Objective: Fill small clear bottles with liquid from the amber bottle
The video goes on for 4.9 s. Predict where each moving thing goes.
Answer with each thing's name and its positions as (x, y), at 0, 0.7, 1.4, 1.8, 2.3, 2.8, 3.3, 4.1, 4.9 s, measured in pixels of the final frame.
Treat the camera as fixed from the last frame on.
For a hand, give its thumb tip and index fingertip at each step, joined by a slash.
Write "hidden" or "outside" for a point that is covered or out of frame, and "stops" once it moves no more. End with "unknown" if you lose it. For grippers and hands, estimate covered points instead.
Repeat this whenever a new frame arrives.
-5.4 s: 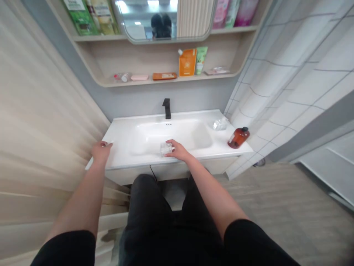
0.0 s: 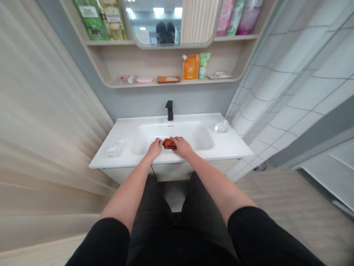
small clear bottle: (113, 150) (113, 150) (113, 150) (113, 150) (113, 150) (113, 150) (113, 150) (113, 149) (159, 139)
amber bottle: (170, 144) (171, 144) (171, 143) (171, 143) (171, 142) (176, 138) stops
black bottle cap: (162, 143) (163, 143) (163, 142) (163, 142) (156, 140) (105, 158) hidden hidden (102, 156)
left hand: (162, 141)/(162, 143) (162, 138)/(161, 145) (163, 140)/(162, 144) (163, 140)/(162, 144) (158, 138)/(157, 140) (109, 159)/(104, 157) unknown
right hand: (174, 149)/(170, 138) (175, 149)/(170, 138) (175, 149)/(170, 138) (174, 150)/(170, 138) (173, 149)/(173, 138) (173, 147)/(177, 136) stops

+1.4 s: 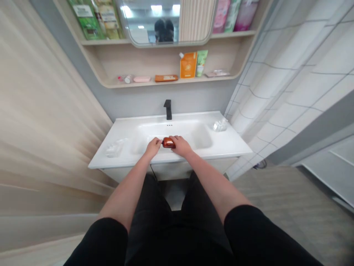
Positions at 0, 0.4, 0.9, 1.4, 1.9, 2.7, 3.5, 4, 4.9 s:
small clear bottle: (113, 151) (113, 151) (113, 151) (113, 151) (113, 151) (111, 149) (157, 138) (160, 138) (161, 139)
black bottle cap: (161, 142) (161, 142) (154, 139) (103, 158) hidden hidden (101, 156) stops
left hand: (161, 139)/(161, 144) (161, 140)/(161, 143) (156, 137)/(156, 140) (108, 159)/(102, 157) unknown
right hand: (173, 149)/(169, 137) (173, 149)/(169, 137) (172, 149)/(171, 137) (172, 147)/(176, 136) (172, 147)/(176, 137) (172, 147)/(175, 138) (173, 148)/(174, 137) (175, 149)/(173, 139) (174, 150)/(172, 140)

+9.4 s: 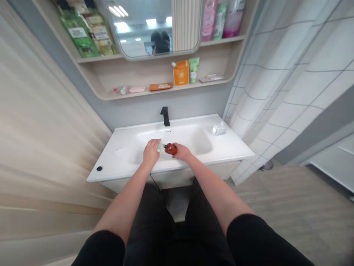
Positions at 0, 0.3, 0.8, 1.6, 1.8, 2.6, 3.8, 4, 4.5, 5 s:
small clear bottle: (160, 146) (161, 146) (161, 145) (162, 142) (162, 142) (162, 140) (163, 138) stops
left hand: (156, 150)/(161, 140) (156, 150)/(161, 139) (155, 149)/(162, 138) (155, 146)/(163, 136) (156, 146)/(163, 135) (156, 144)/(164, 134) (158, 140)/(165, 132) (159, 139)/(167, 133) (160, 137)/(167, 131) (161, 136)/(169, 131)

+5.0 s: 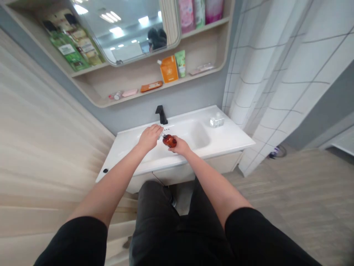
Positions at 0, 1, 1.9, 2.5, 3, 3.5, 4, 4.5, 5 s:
small clear bottle: (160, 134) (159, 128) (161, 125) (161, 123) (162, 123) (162, 123) (161, 122) (148, 142) (149, 151)
left hand: (156, 135)/(164, 129) (158, 134)/(166, 128) (162, 133)/(170, 129) (164, 133)/(170, 131) (165, 132)/(170, 131) (164, 133)/(171, 132) (163, 133)/(171, 131) (153, 144)/(146, 139) (154, 152)/(148, 150)

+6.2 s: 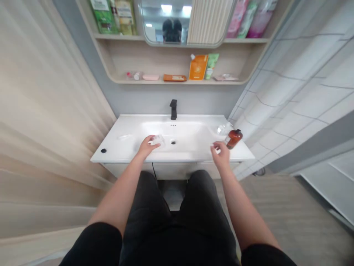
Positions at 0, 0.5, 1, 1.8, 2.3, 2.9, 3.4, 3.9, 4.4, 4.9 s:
small clear bottle: (157, 141) (159, 143) (166, 145) stops
white pump top with tube: (124, 137) (124, 137) (132, 135) (151, 137) (162, 136) (162, 137) stops
left hand: (160, 145)/(155, 138) (162, 148)/(157, 139) (136, 135)/(136, 132) (152, 140)/(154, 136) (164, 139)/(165, 137) (165, 140)/(164, 132) (165, 141)/(163, 131) (165, 140)/(164, 130) (168, 142)/(164, 132) (165, 141)/(162, 135)
right hand: (212, 147)/(213, 145) (161, 151)/(164, 138) (165, 150)/(168, 140) stops

